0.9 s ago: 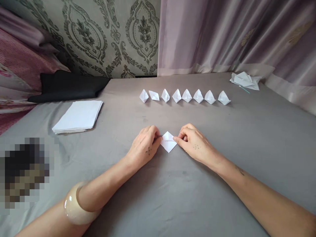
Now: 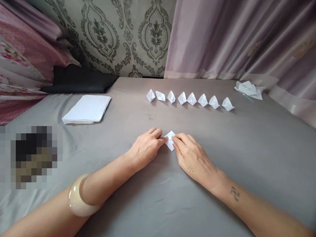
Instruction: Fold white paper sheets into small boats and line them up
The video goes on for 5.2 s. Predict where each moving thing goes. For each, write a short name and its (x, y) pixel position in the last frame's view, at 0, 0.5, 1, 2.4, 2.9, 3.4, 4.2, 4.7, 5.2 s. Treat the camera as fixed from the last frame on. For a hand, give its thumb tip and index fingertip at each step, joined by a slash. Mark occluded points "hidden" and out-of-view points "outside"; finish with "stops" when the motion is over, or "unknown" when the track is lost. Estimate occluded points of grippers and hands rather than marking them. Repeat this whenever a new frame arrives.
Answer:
folded white paper boat: (170, 140) (169, 138) (170, 140) (169, 132) (170, 136) stops
left hand: (160, 140)/(166, 141) (157, 140)/(161, 142) (159, 143)/(167, 140) (173, 136)/(172, 135) (167, 137)/(168, 137) (165, 140)/(161, 143) (163, 135)/(161, 138) (163, 135)/(159, 139) (162, 136)/(162, 136)
right hand: (178, 145)/(170, 142) (171, 145)/(167, 140) (176, 141)/(169, 140) (175, 138)/(176, 137) (177, 136)/(172, 137) (181, 140)/(176, 143) (176, 136)/(175, 140) (175, 136)/(176, 140) (176, 137)/(179, 139)

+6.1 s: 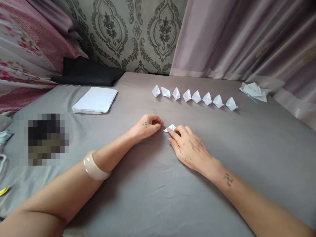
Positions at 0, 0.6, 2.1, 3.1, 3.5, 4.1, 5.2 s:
folded white paper boat: (171, 128) (171, 129) (170, 129) (173, 130) (177, 129) stops
left hand: (161, 126)/(163, 126) (158, 128)/(163, 130) (160, 134)/(164, 136) (171, 132)/(168, 133) (174, 132)/(171, 130) (177, 130)/(173, 131) (178, 132)/(174, 132)
right hand: (170, 140)/(168, 130) (168, 141)/(165, 131) (172, 135)/(171, 126) (179, 134)/(177, 133) (183, 131)/(183, 128) (186, 128)/(184, 128) (179, 133)/(180, 134)

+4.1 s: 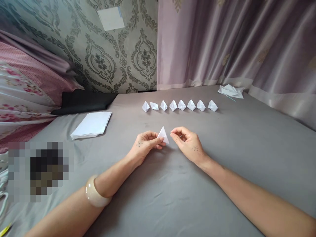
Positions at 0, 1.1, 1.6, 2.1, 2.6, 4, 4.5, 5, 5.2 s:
folded white paper boat: (163, 136) (164, 137) (165, 136) (166, 139) (167, 144) (168, 143) (166, 141) (165, 137) (165, 137)
left hand: (165, 138)/(162, 139) (166, 139)/(163, 140) (166, 140)/(164, 141) (165, 137)/(166, 142) (168, 144)/(167, 148) (167, 144)/(165, 147) (167, 144)/(166, 147) (167, 140)/(165, 140) (167, 140)/(164, 132)
right hand: (172, 134)/(171, 134) (168, 140)/(169, 141) (167, 138)/(166, 140) (168, 140)/(166, 141) (170, 142)/(167, 147) (169, 138)/(170, 150) (168, 136)/(169, 148) (166, 138)/(165, 137) (165, 139)/(163, 136)

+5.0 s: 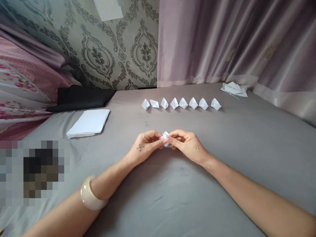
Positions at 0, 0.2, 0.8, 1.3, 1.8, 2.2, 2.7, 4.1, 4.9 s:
folded white paper boat: (166, 138) (166, 138) (165, 141) (164, 144) (165, 139) (164, 141) (164, 140) (166, 140) (166, 145)
left hand: (168, 142)/(166, 141) (168, 141)/(165, 133) (166, 137)/(164, 141) (166, 137)/(162, 143) (163, 135)/(164, 136) (164, 136)/(164, 140) (165, 139)/(165, 139) (163, 141)/(165, 141) (162, 148)/(165, 147)
right hand: (167, 139)/(166, 138) (166, 140)/(164, 136) (165, 140)/(162, 143) (163, 142)/(165, 144) (170, 141)/(167, 136) (168, 140)/(165, 140) (167, 139)/(164, 140) (167, 141)/(166, 139) (170, 143)/(167, 142)

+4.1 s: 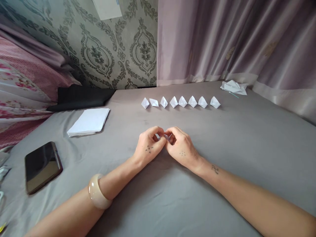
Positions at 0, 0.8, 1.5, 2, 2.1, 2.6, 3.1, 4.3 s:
left hand: (162, 138)/(165, 139) (162, 145)/(165, 144) (160, 147)/(165, 146) (161, 144)/(165, 145) (161, 144)/(165, 143) (167, 140)/(165, 142) (166, 142)/(168, 141) (165, 139)/(165, 141)
right hand: (167, 139)/(165, 137) (169, 141)/(167, 140) (178, 140)/(172, 143) (175, 143)/(172, 145) (175, 142)/(172, 144) (172, 138)/(171, 143) (172, 141)/(169, 140) (171, 138)/(169, 140)

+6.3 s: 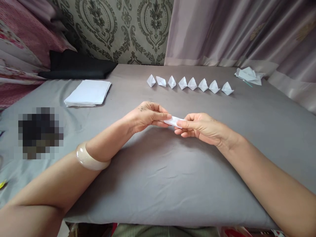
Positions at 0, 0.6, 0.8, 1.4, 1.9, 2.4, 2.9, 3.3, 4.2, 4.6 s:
folded white paper boat: (174, 122) (177, 119) (176, 120) (175, 121) (176, 119) (177, 120) (176, 126) (174, 115) (173, 122) (173, 123)
left hand: (173, 118)/(168, 116) (176, 119)/(175, 121) (177, 121)/(175, 123) (175, 107)/(173, 126) (176, 118)/(170, 126) (177, 123)/(173, 126) (174, 126)/(174, 128) (176, 120)/(173, 111) (175, 118)/(177, 122) (175, 118)/(172, 122)
right hand: (177, 123)/(181, 126) (179, 119)/(174, 122) (179, 121)/(175, 126) (178, 120)/(178, 129) (178, 121)/(179, 130) (176, 125)/(177, 128) (181, 125)/(175, 129) (179, 121)/(175, 132) (175, 124)/(171, 130) (173, 120)/(171, 128)

